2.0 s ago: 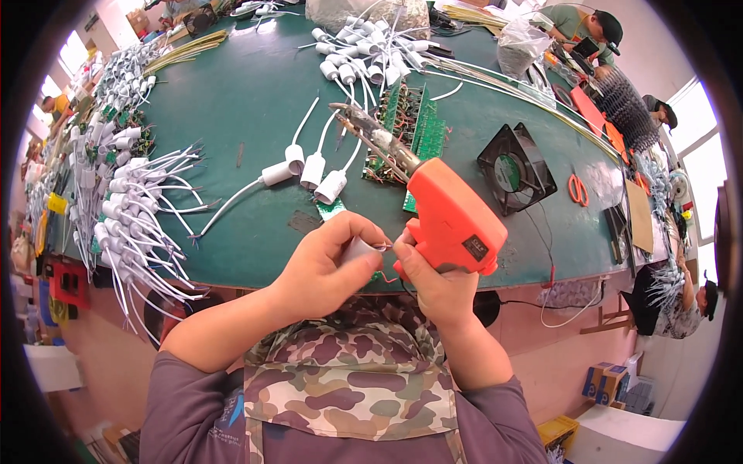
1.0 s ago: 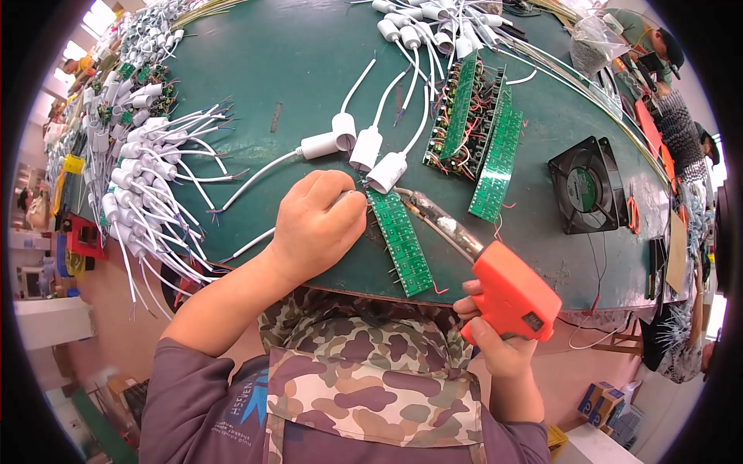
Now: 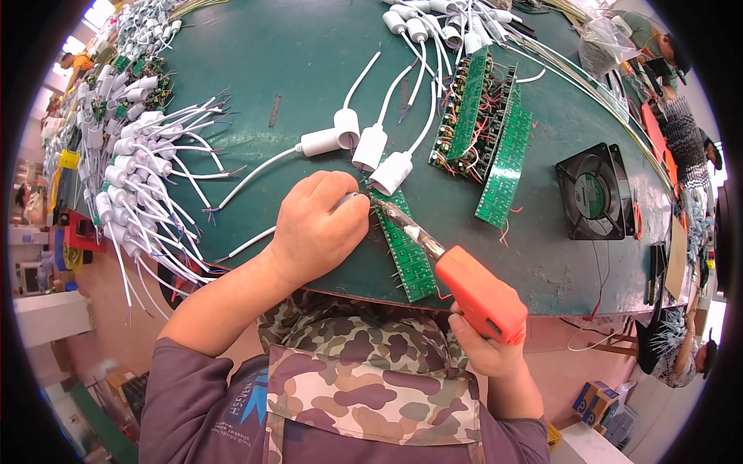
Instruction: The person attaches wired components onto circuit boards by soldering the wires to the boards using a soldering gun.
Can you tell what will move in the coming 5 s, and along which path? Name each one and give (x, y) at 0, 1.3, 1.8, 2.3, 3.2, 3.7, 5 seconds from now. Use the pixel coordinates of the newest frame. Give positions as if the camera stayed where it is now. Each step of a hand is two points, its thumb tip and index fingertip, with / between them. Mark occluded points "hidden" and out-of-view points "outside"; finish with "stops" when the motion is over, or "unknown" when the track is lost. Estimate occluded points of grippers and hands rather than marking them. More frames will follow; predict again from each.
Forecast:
orange soldering gun: (467, 278) (488, 287) (479, 280) (467, 276) (511, 286) (521, 292) (552, 296)
white lamp socket with wire: (346, 202) hidden (354, 215) hidden hidden (343, 208) (345, 175)
left hand: (357, 210)/(354, 209) (359, 214)/(359, 208) (358, 210)/(358, 205) (355, 211)/(355, 207) (358, 210)/(356, 206) (334, 219)/(344, 195) (398, 27)/(375, 20)
right hand: (449, 322)/(469, 283) (464, 331)/(481, 294) (463, 323)/(475, 290) (454, 322)/(474, 279) (483, 325)/(491, 296) (491, 330)/(508, 298) (521, 324)/(534, 304)

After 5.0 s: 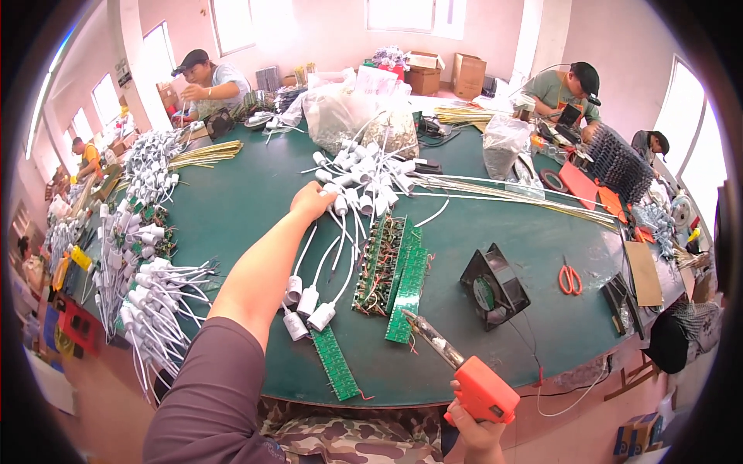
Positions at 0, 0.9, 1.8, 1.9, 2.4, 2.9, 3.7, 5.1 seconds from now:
orange soldering gun: (476, 379) (460, 404) (430, 394) (427, 393) (407, 389) (406, 390) (418, 391) (405, 390)
white lamp socket with wire: (329, 191) (279, 351) (294, 344) (296, 343) (295, 345) (295, 345) (294, 345) hidden
left hand: (335, 197)/(319, 193) (296, 342)/(293, 330) (309, 353)/(309, 350) stops
right hand: (453, 408)/(460, 390) (435, 436)/(447, 406) (412, 426)/(413, 415) (410, 425)/(412, 413) (402, 418)/(398, 400) (401, 424)/(405, 393) (407, 421)/(409, 407) (401, 423)/(405, 391)

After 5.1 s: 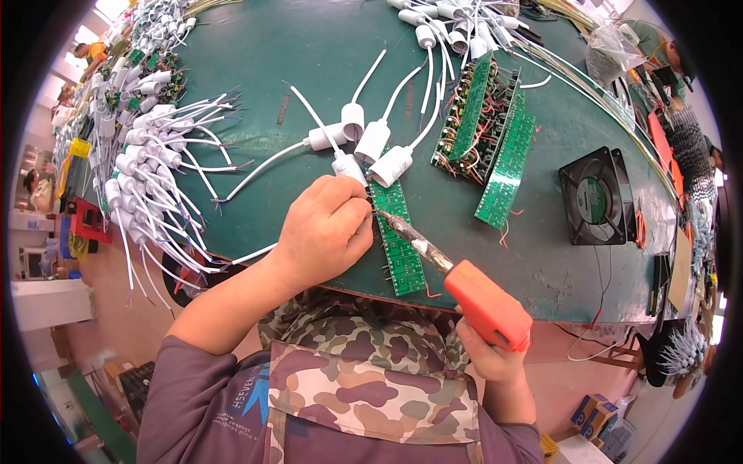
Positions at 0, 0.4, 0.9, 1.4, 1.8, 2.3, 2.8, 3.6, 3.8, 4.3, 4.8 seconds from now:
orange soldering gun: (474, 290) (470, 290) (503, 296) (505, 300) (520, 299) (546, 296) (549, 295) (538, 320) (534, 325) (495, 311) (482, 308)
white lamp socket with wire: hidden hidden hidden (356, 223) (372, 192) (364, 179) stops
white lamp socket with wire: (425, 37) (425, 37) (425, 37) (425, 37) (425, 37) (425, 37) (435, 35) (385, 170) (343, 223) (345, 212) (346, 220)
left hand: (359, 219)/(361, 214) (359, 219)/(360, 214) (363, 217)/(361, 212) (357, 227)/(364, 204) (353, 207)/(380, 195) (373, 60)/(377, 45) (438, 52)/(418, 31) (392, 168)/(406, 143) (360, 223)/(360, 213) (364, 224)/(361, 219) (358, 234)/(357, 228)
right hand: (456, 332)/(476, 292) (455, 327)/(476, 288) (475, 335)/(485, 313) (483, 334)/(498, 310) (494, 334)/(509, 309) (509, 325)/(526, 300) (515, 323)/(529, 301) (499, 351)/(521, 322) (494, 358)/(517, 326) (466, 347)/(473, 334) (457, 342)/(470, 317)

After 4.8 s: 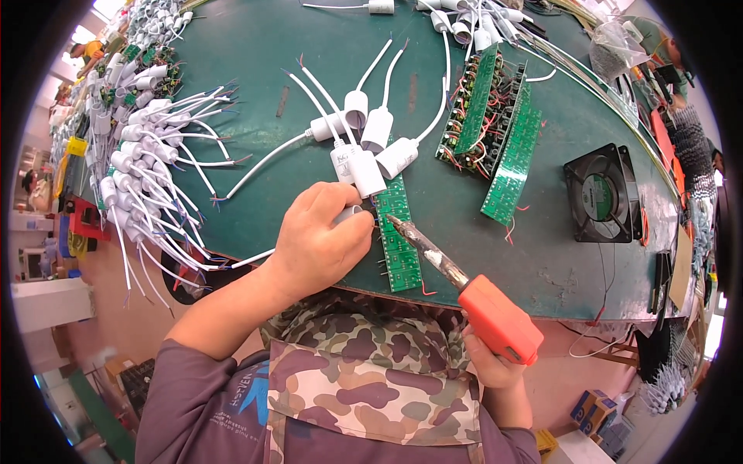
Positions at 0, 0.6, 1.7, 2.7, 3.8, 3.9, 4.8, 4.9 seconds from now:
orange soldering gun: (486, 305) (479, 303) (494, 303) (480, 303) (505, 307) (505, 306) (513, 307) (513, 304)
white lamp socket with wire: (348, 215) (349, 215) (362, 229) (354, 214) (354, 214) (354, 214) (355, 207) (353, 197)
left hand: (361, 229)/(360, 224) (361, 229)/(362, 226) (364, 228)/(362, 220) (364, 231)/(364, 226) (363, 232)/(363, 227) (363, 231)/(362, 227) (346, 218)/(372, 203) (346, 213)/(367, 199)
right hand: (461, 339)/(474, 314) (456, 338)/(473, 310) (469, 342)/(478, 323) (459, 338)/(482, 304) (473, 342)/(493, 310) (478, 340)/(495, 310) (484, 344)/(501, 319) (486, 341)/(499, 321)

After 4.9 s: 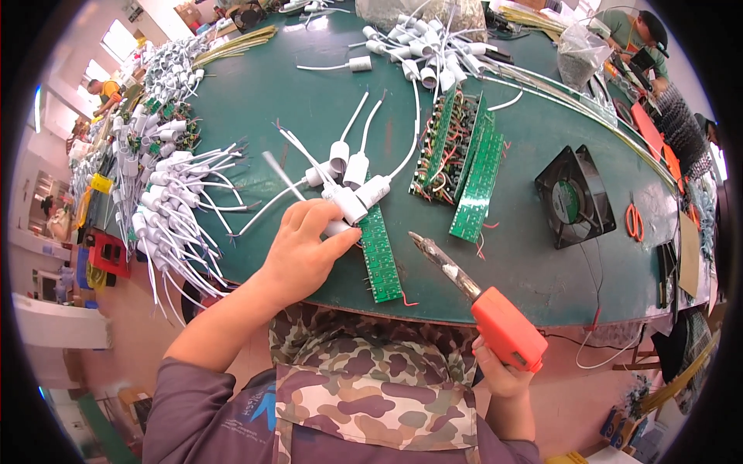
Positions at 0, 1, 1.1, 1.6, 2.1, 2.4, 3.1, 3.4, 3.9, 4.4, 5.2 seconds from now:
orange soldering gun: (497, 316) (523, 303) (522, 306) (524, 335) (503, 343) (496, 338) (490, 336) (475, 325) (460, 318) (461, 318) (472, 321)
white lamp socket with wire: (360, 64) (364, 69) (363, 64) (347, 188) (334, 254) (338, 255) (345, 255) stops
left hand: (338, 245)/(353, 232) (366, 80)/(366, 59) (366, 70)/(370, 49) (357, 187)/(367, 157) (349, 267)/(353, 259) stops
right hand: (474, 353)/(485, 333) (493, 337)/(508, 311) (493, 340)/(507, 314) (493, 362)/(498, 352) (475, 371)/(480, 360) (468, 367)/(473, 358) (464, 367)/(469, 357) (455, 361)/(465, 333) (448, 352)/(463, 316) (450, 352)/(465, 316) (453, 359)/(473, 321)

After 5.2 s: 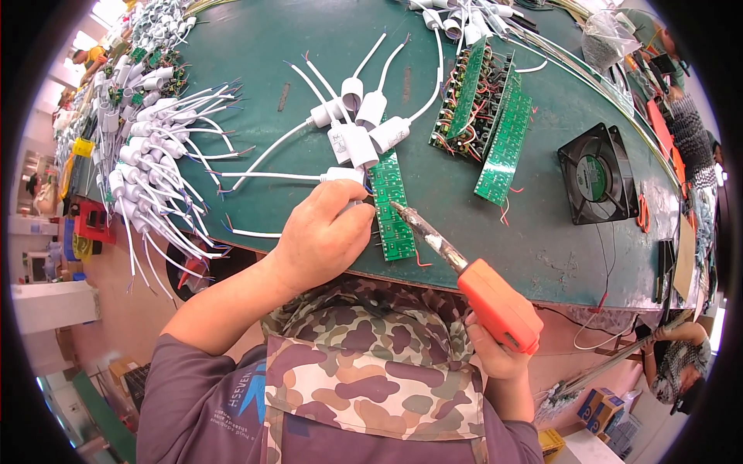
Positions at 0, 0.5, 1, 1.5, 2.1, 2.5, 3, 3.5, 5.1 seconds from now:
orange soldering gun: (486, 291) (480, 292) (475, 292) (478, 295) (500, 300) (511, 308) (531, 303) (534, 291) (554, 285)
white lamp socket with wire: (351, 206) (355, 209) (354, 210) (354, 210) (350, 209) (346, 210) (360, 179) (343, 174) (347, 186)
left hand: (359, 221)/(364, 213) (361, 223)/(366, 216) (360, 224)/(366, 215) (359, 223)/(366, 216) (357, 224)/(366, 214) (352, 228)/(369, 210) (341, 196)/(366, 183) (304, 183)/(329, 158) outside
right hand: (464, 331)/(488, 292) (460, 330)/(483, 291) (459, 327)/(480, 288) (460, 332)/(483, 294) (474, 335)/(486, 314) (484, 338)/(490, 325) (502, 334)/(507, 317) (503, 326)/(518, 297) (524, 307)/(544, 283)

